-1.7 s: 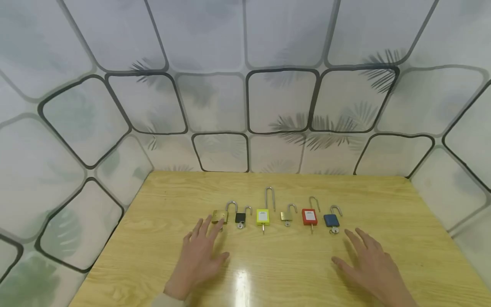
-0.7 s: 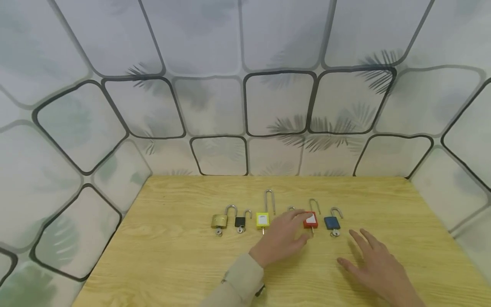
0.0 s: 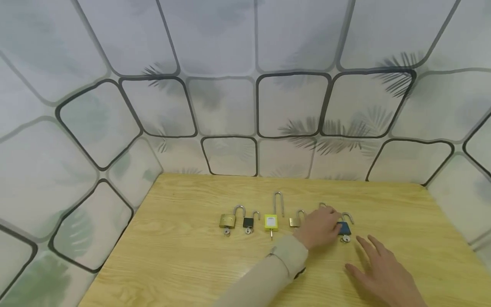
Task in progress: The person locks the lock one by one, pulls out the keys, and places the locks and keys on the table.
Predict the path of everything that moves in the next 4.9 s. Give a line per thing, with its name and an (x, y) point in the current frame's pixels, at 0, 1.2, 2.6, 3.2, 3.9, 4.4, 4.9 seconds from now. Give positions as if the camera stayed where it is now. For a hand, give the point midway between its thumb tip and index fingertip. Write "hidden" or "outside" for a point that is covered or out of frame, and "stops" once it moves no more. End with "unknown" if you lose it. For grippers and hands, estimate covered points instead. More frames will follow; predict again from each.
blue padlock: (344, 228) (342, 253) (320, 266) (316, 266) (317, 254) (306, 251) (302, 249)
silver key of the blue padlock: (346, 239) (340, 264) (320, 280) (317, 275) (313, 269) (301, 264) (300, 263)
left hand: (340, 221) (341, 256) (324, 268) (321, 271) (319, 259) (307, 252) (302, 250)
right hand: (351, 251) (355, 251) (351, 253) (335, 245) (333, 244) (321, 242) (314, 237)

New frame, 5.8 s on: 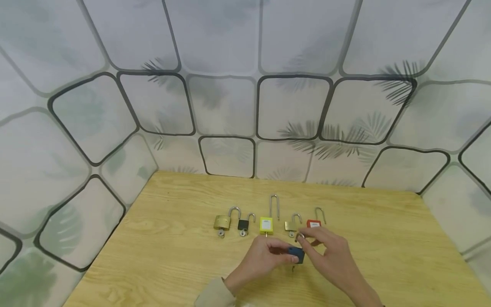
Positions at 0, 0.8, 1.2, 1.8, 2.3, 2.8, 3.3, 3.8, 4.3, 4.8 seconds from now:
blue padlock: (297, 253) (296, 252) (293, 248) (295, 250) (296, 252) (295, 252) (291, 250) (287, 242) stops
silver key of the blue padlock: (293, 268) (293, 267) (290, 263) (291, 265) (293, 267) (292, 266) (291, 266) (290, 256) (293, 257) (294, 258)
left hand: (297, 254) (297, 252) (294, 246) (295, 248) (296, 249) (295, 249) (293, 248) (288, 240) stops
right hand: (298, 237) (295, 238) (296, 241) (294, 244) (293, 246) (292, 248) (290, 243) (294, 251) (292, 257) (292, 259)

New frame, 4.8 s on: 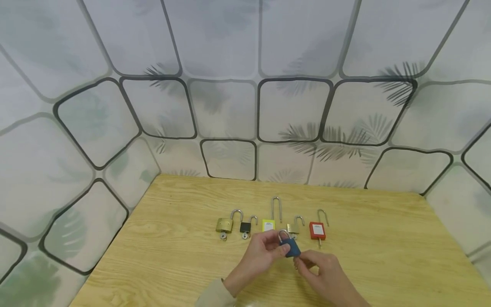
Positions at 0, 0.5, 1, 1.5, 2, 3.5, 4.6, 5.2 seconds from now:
blue padlock: (291, 246) (276, 229) (272, 228) (274, 232) (276, 234) (322, 236) (346, 228) (346, 229)
silver key of the blue padlock: (296, 260) (298, 262) (333, 246) (345, 246) (344, 250) stops
left hand: (291, 244) (276, 228) (271, 224) (272, 227) (274, 231) (324, 231) (347, 223) (343, 227)
right hand: (295, 261) (299, 268) (333, 252) (345, 251) (346, 253) (358, 247) (369, 251) (371, 251)

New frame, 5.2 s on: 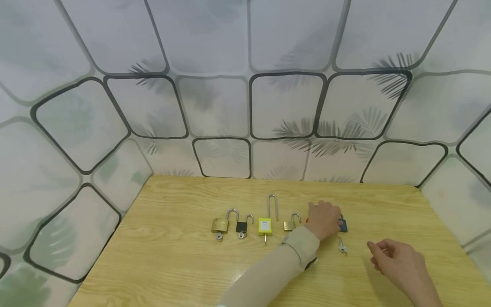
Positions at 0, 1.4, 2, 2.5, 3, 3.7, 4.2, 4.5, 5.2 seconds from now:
red padlock with white label: hidden (316, 227) (315, 232) (316, 232) (317, 228) (307, 231) (308, 241) (310, 244) (313, 244)
metal key of the red padlock: (317, 241) (317, 241) (316, 245) (314, 243) (311, 241) (304, 244) (305, 254) (306, 256) (307, 257)
left hand: (339, 223) (316, 229) (314, 235) (315, 235) (320, 230) (307, 230) (307, 242) (309, 244) (311, 245)
right hand: (368, 247) (361, 252) (357, 254) (358, 254) (355, 254) (342, 240) (323, 218) stops

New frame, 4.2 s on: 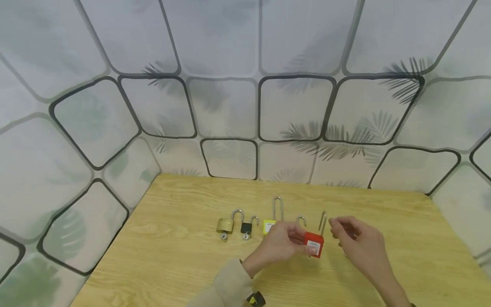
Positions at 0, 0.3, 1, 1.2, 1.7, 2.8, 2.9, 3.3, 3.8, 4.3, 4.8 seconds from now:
red padlock with white label: (314, 245) (315, 247) (318, 248) (317, 245) (316, 243) (312, 241) (311, 241) (303, 232) stops
metal key of the red padlock: (310, 258) (311, 260) (312, 261) (312, 257) (312, 256) (307, 252) (306, 254) (304, 248) (305, 250) (305, 249) (306, 246)
left hand: (312, 245) (314, 248) (316, 249) (315, 246) (315, 244) (311, 238) (310, 237) (303, 230) stops
right hand: (329, 222) (327, 220) (328, 221) (324, 217) (318, 213) (314, 220) (313, 219) (316, 224) (312, 248) (308, 249) (308, 245)

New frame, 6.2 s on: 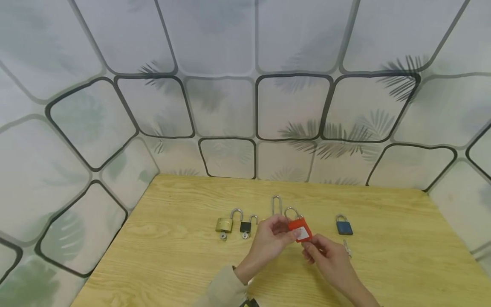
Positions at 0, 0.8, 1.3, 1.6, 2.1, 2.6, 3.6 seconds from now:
red padlock with white label: (300, 230) (298, 229) (276, 212) (272, 214) (272, 219) (274, 222) (277, 227)
metal key of the red padlock: (305, 244) (305, 242) (305, 249) (311, 244) (323, 246) (325, 248) (324, 255)
left hand: (297, 227) (295, 226) (275, 212) (268, 211) (269, 217) (271, 220) (274, 224)
right hand: (302, 244) (302, 247) (307, 259) (313, 257) (327, 247) (327, 251) (324, 254)

